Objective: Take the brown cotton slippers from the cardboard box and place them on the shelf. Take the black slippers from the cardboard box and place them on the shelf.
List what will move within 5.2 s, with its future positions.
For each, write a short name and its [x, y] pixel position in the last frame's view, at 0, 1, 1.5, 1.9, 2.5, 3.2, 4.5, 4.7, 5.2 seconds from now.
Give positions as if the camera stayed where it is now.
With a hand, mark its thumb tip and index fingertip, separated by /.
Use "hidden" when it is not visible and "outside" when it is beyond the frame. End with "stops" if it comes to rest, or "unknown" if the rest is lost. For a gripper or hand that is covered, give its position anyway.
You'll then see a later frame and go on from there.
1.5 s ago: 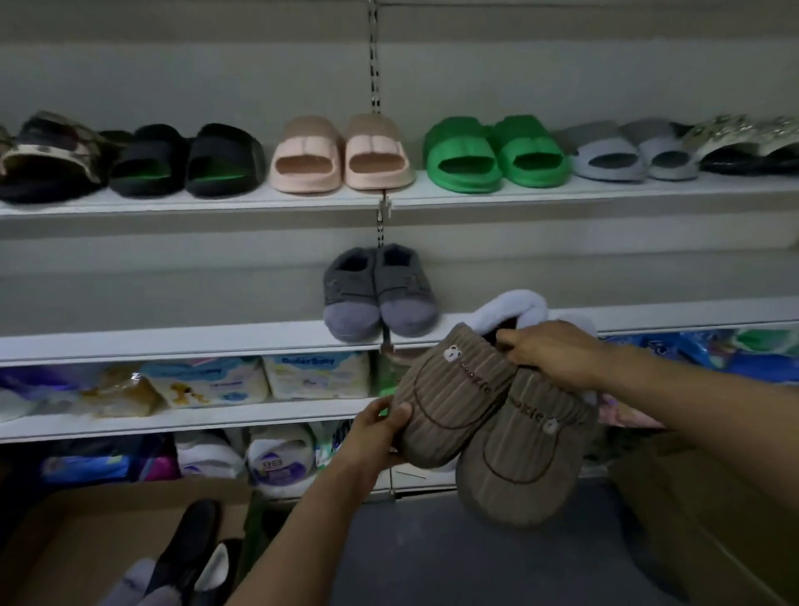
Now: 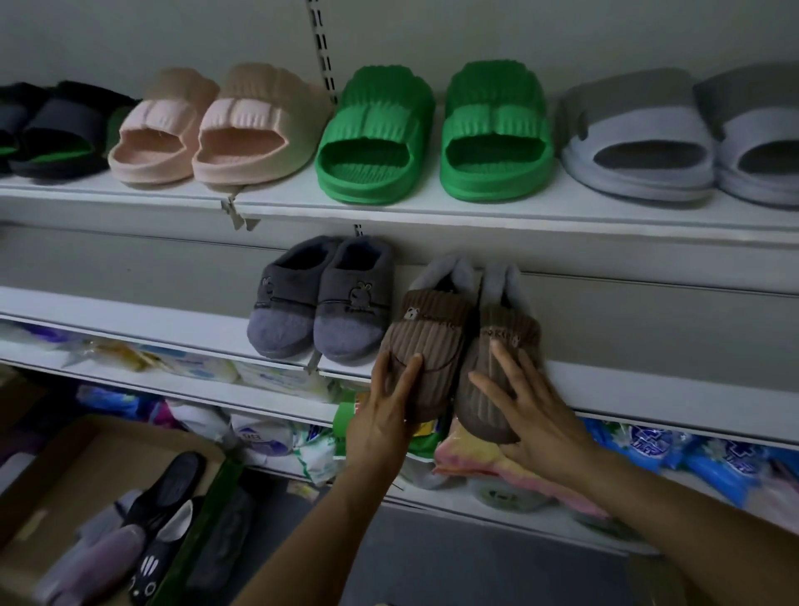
brown cotton slippers (pair): [462, 350] [464, 317] stops
black slide slipper: [166, 491] [166, 491] [166, 491] [166, 491] [166, 491] [166, 494] outside outside outside
left hand: [417, 418]/[417, 354] [257, 455]/[237, 402] outside outside outside [25, 539]/[38, 534] outside outside outside
right hand: [490, 445]/[473, 371] [346, 419]/[328, 379] [16, 505]/[13, 478] [11, 526]/[20, 506] [86, 512]/[93, 507] [137, 517]/[150, 512] outside outside outside

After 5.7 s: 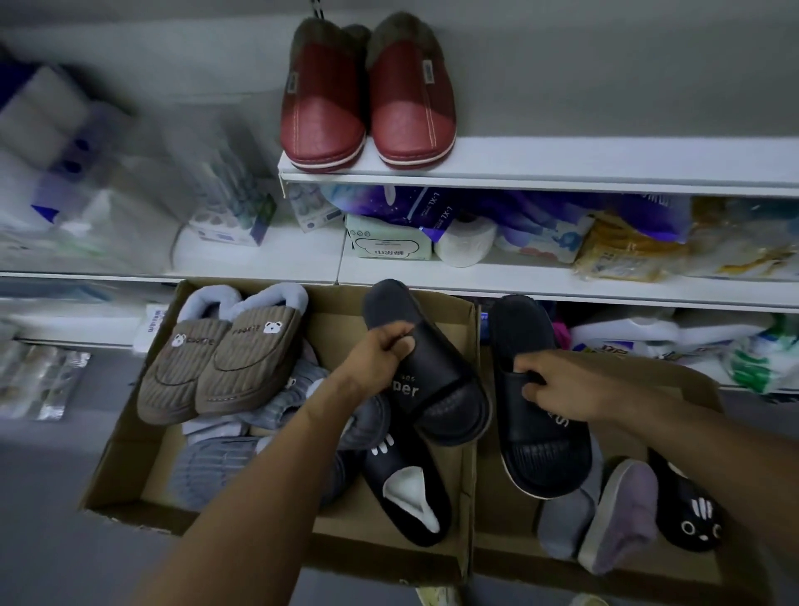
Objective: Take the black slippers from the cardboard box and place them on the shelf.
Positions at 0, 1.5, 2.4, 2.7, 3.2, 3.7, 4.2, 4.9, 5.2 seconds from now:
black slide slipper: [537, 395] [689, 489] hidden hidden hidden hidden hidden hidden outside
black slide slipper: [424, 365] [568, 439] hidden hidden hidden hidden hidden outside outside
left hand: [409, 342]/[421, 342] [491, 477]/[491, 441] unknown
right hand: [523, 388]/[524, 391] [622, 450]/[628, 456] unknown

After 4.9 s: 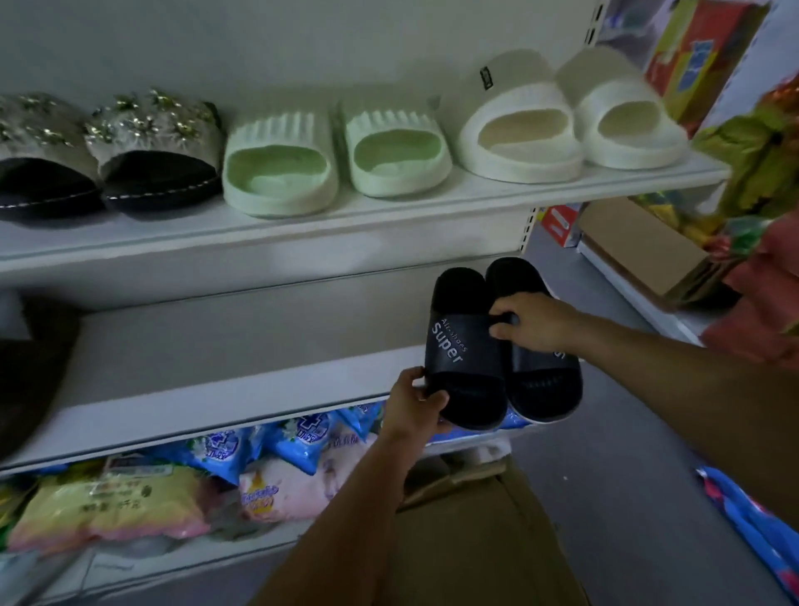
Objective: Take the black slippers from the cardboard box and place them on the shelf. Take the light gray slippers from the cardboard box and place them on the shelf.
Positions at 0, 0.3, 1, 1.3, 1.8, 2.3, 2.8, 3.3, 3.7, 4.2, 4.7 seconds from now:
black slide slipper: [534, 340] [551, 331] [552, 300] [562, 301] [600, 316] hidden hidden hidden hidden hidden hidden
black slide slipper: [463, 349] [488, 342] [504, 307] [510, 308] [527, 306] hidden hidden hidden hidden hidden hidden
left hand: [442, 396]/[429, 374] [464, 382]/[446, 364] [503, 371]/[501, 342] [506, 372]/[496, 336] [375, 441]/[361, 396] outside unknown
right hand: [490, 328]/[486, 312] [515, 328]/[500, 300] [594, 380]/[572, 353] [569, 359]/[553, 336] [473, 385]/[457, 356] outside unknown

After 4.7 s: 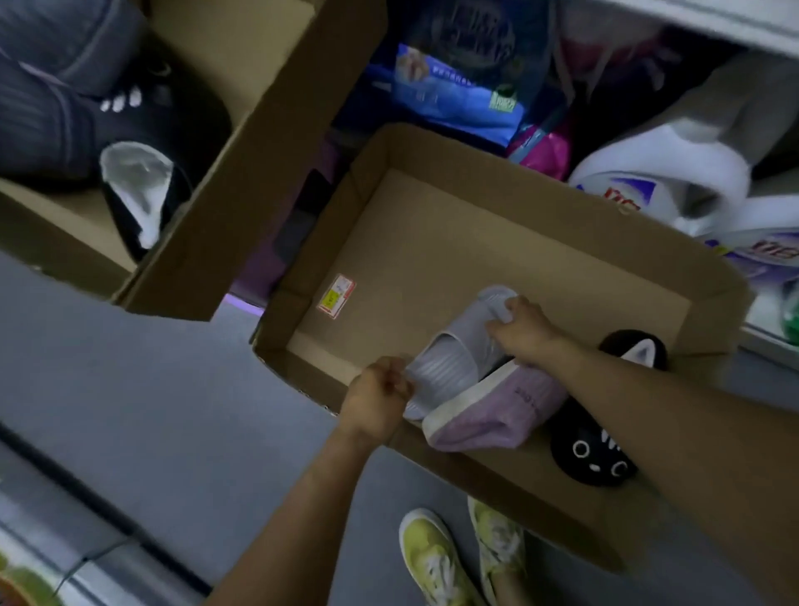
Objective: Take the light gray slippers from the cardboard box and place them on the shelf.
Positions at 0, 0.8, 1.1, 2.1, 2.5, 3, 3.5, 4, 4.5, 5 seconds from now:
light gray slide slipper: [459, 352] [483, 266] [404, 121] outside outside outside outside outside outside outside
left hand: [406, 384]/[408, 369] [341, 323]/[339, 300] [80, 195]/[98, 162] outside outside outside outside outside outside outside
right hand: [485, 321]/[506, 308] [503, 215]/[539, 212] outside outside outside outside outside outside outside outside

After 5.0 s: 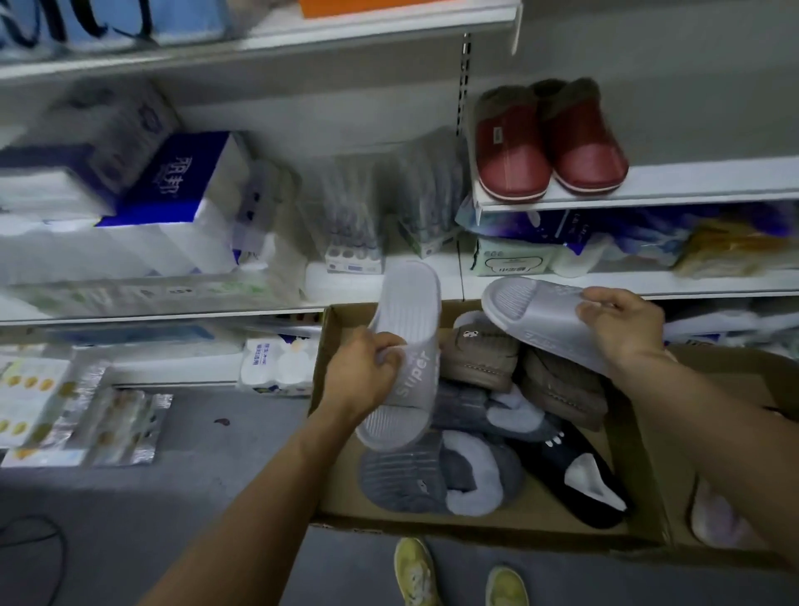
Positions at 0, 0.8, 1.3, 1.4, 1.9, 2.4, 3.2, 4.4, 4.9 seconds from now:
light gray slide slipper: [562, 322] [737, 318] [608, 346] [604, 341] [481, 319] [488, 329] outside hidden hidden
light gray slide slipper: [402, 355] [523, 380] [494, 380] [494, 377] [499, 382] [509, 394] outside outside hidden
left hand: [399, 347]/[401, 344] [506, 392]/[519, 378] [456, 392]/[444, 388] [452, 395]/[440, 387] [456, 398]/[440, 375] [465, 413]/[451, 395] [763, 427]/[748, 405] outside outside
right hand: [584, 303]/[585, 290] [714, 303]/[709, 287] [598, 341]/[612, 317] [593, 330]/[615, 317] [486, 321]/[496, 315] [493, 327]/[509, 330] outside unknown

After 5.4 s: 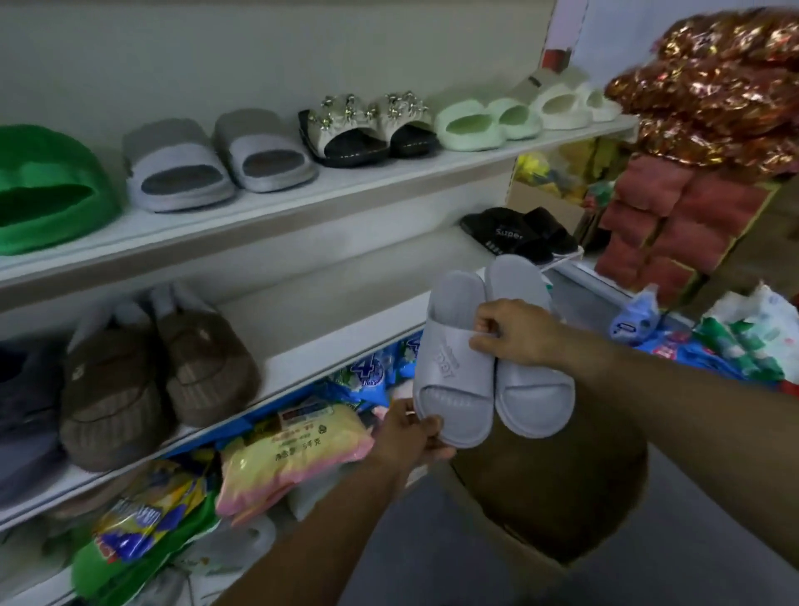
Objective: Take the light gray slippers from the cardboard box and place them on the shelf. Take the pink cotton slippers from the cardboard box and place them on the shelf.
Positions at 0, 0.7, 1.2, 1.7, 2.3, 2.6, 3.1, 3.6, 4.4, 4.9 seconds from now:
light gray slide slipper: [529, 347] [480, 276] [469, 248] [474, 247] [474, 247] hidden hidden hidden hidden hidden
light gray slide slipper: [454, 359] [437, 294] [429, 266] [427, 266] [427, 266] hidden hidden hidden hidden hidden
left hand: [440, 420]/[430, 410] [453, 326]/[445, 326] [444, 291]/[424, 284] [449, 272]/[429, 266] [364, 417]/[323, 384] unknown
right hand: [471, 339]/[484, 337] [453, 278]/[445, 249] [499, 287]/[482, 268] [489, 250]/[475, 239] [434, 314]/[400, 296] outside unknown

